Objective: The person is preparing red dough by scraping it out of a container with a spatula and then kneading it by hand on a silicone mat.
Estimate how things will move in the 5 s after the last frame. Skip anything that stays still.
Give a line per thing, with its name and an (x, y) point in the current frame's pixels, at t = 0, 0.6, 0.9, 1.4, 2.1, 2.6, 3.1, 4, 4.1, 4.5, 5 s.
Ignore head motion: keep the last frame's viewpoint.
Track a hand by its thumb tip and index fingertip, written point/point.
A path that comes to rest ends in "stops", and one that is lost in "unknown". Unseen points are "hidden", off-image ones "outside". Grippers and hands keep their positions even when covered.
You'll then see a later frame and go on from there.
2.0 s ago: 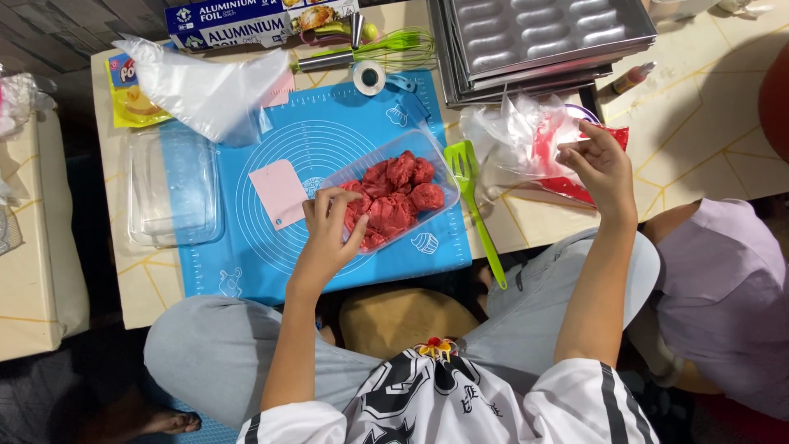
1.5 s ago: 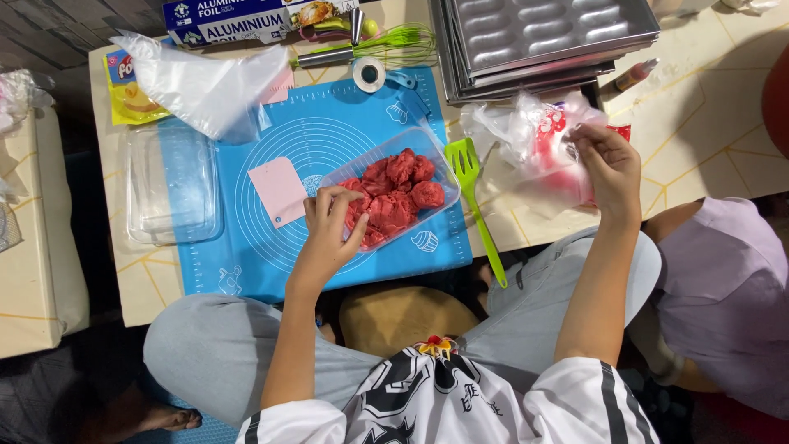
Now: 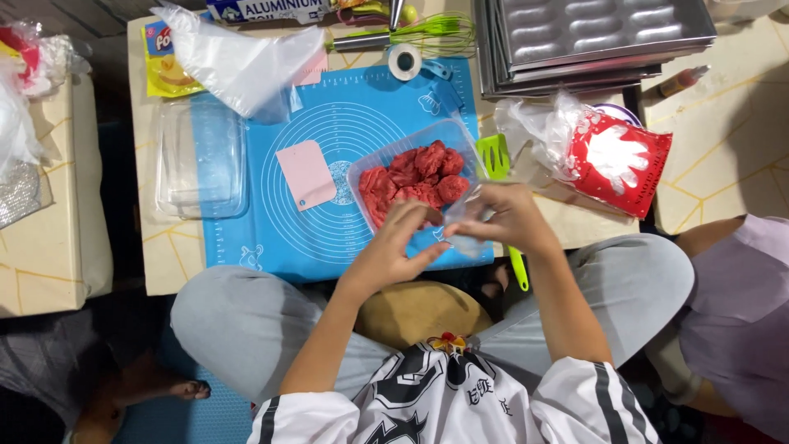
clear plastic glove: (466, 224) (435, 237) (441, 214) (448, 197) (440, 183) (470, 202) (490, 219) (474, 201) (475, 201) (416, 202) (442, 166)
left hand: (446, 246)/(438, 224) (418, 228)/(413, 244) (407, 220)/(402, 239) (394, 203)/(440, 190) (375, 169)/(388, 147) (447, 195)/(442, 154) (453, 212)/(495, 213) (457, 192)/(461, 193) (460, 193)/(463, 193) (469, 204)/(473, 207) (460, 209)/(474, 216)
right hand: (453, 230)/(474, 222) (440, 237)/(460, 228) (463, 215)/(473, 216) (471, 242)/(468, 248) (512, 221)/(508, 224) (514, 203)/(511, 193) (491, 192)/(489, 158) (494, 197)/(480, 194) (488, 197)/(475, 192) (452, 215)/(447, 200) (456, 202)/(455, 201)

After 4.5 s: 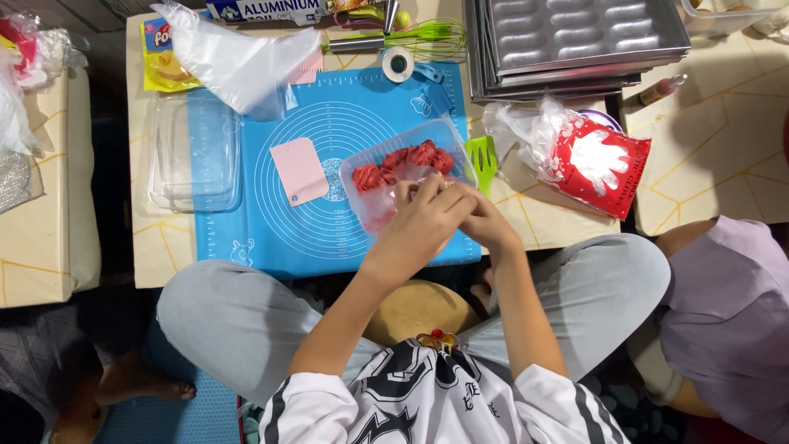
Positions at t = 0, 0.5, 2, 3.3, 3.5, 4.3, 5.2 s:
clear plastic glove: (407, 197) (432, 164) (430, 161) (441, 158) (441, 159) (454, 151) (449, 164)
left hand: (458, 198)/(462, 200) (449, 202)/(462, 209) (415, 187)/(410, 181) (438, 208)/(441, 208) (442, 214)/(445, 209) (451, 225)/(455, 222) (453, 242)/(457, 238)
right hand: (441, 212)/(437, 198) (445, 202)/(445, 201) (476, 176)/(451, 155) (464, 151)/(453, 122) (491, 152)/(460, 122) (496, 138)/(480, 103) (480, 128)/(456, 106)

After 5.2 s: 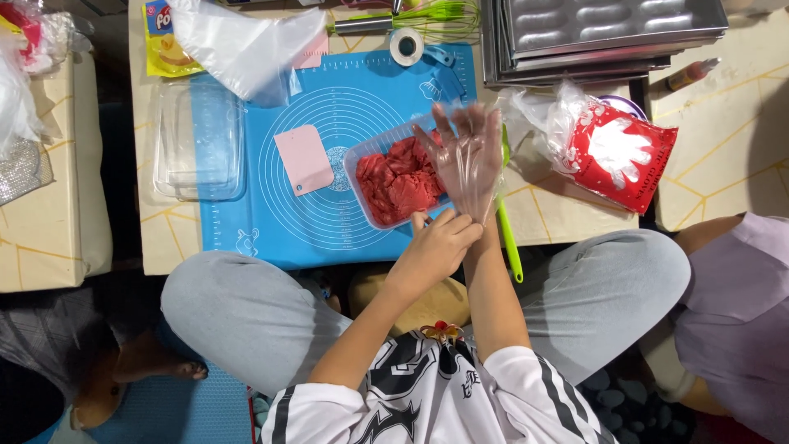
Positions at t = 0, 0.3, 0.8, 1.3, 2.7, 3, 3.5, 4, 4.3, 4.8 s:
left hand: (468, 239)/(473, 235) (475, 245)/(476, 242) (368, 192)/(360, 174) (382, 199)/(369, 176) stops
right hand: (501, 119)/(476, 96) (503, 120)/(477, 94) (427, 163)/(434, 130) (420, 177)/(427, 142) (401, 184)/(412, 141) (411, 178)/(416, 134) (401, 171)/(422, 147) (384, 153)/(411, 149) (390, 160)/(410, 155) (406, 173)/(415, 149)

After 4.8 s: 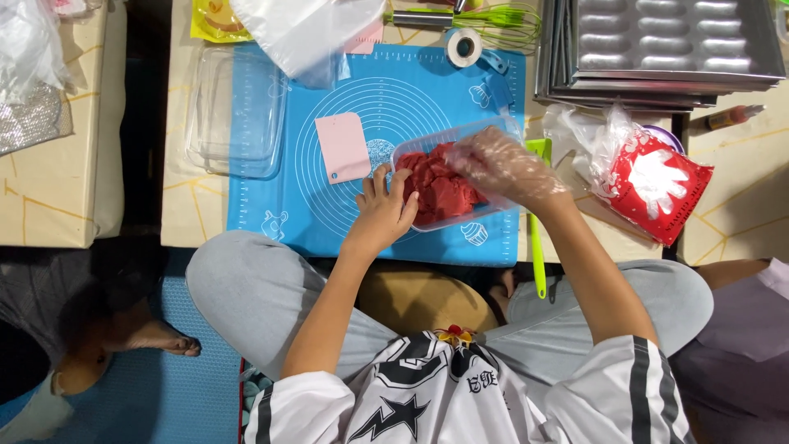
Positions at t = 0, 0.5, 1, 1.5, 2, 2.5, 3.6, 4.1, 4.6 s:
red dough: (441, 183) (442, 183) (467, 169) (470, 151) (454, 177) (459, 180) (450, 179) stops
left hand: (414, 196)/(407, 177) (413, 197)/(406, 176) (433, 202)/(421, 173) (477, 201)/(467, 196) (495, 233)/(493, 230) (393, 178)/(390, 179) (366, 175)/(364, 178) stops
right hand: (453, 174)/(461, 151) (436, 197)/(446, 156) (505, 114)/(494, 105) (529, 109)/(509, 98) (497, 124)/(501, 101) (535, 107)/(501, 127) (501, 135)/(490, 148) (513, 115)/(495, 158) (466, 148)/(470, 146)

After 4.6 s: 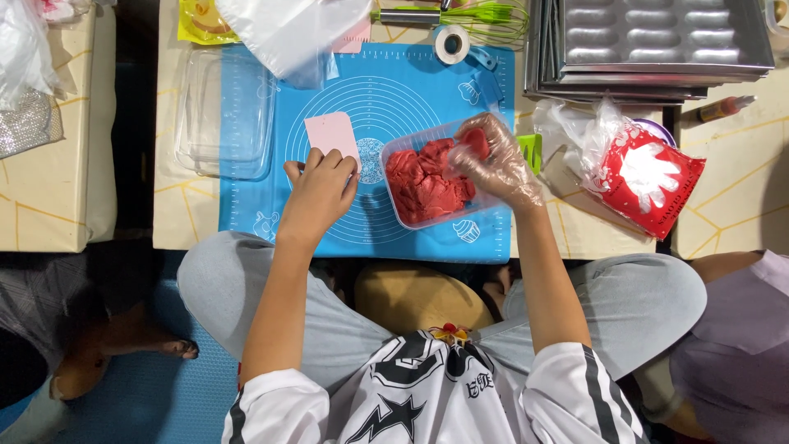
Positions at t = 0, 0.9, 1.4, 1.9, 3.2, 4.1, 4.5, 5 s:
red dough: (435, 176) (427, 180) (429, 176) (431, 177) (458, 188) stops
left hand: (354, 174)/(352, 177) (357, 177)/(355, 176) (385, 200)/(378, 189) (393, 213)/(381, 195) (412, 209)/(398, 183) (451, 253)/(450, 252) (455, 256)/(454, 241) (419, 212)/(420, 189)
right hand: (453, 143)/(458, 141) (449, 140)/(445, 130) (424, 190)/(440, 142) (431, 183)/(440, 147) (533, 123)/(508, 64) (467, 142)/(447, 94) (493, 130)/(447, 86) (509, 129)/(474, 86)

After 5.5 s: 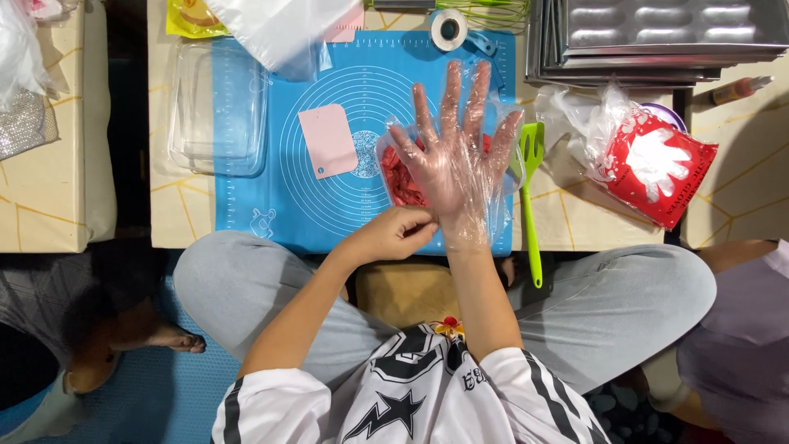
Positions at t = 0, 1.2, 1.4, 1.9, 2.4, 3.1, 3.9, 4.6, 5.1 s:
red dough: (404, 175) (423, 171) (422, 172) (418, 175) (415, 177) (413, 175) (414, 179) (424, 187) (427, 185)
left hand: (432, 232)/(420, 240) (410, 233)/(409, 232) stops
right hand: (519, 114)/(487, 69) (420, 175)/(441, 139) (413, 182)/(436, 145) (403, 180)/(415, 147) (399, 164)/(415, 154) (391, 191)/(396, 149) (401, 199)/(398, 156) (409, 177)/(408, 165) (389, 165)/(399, 155)

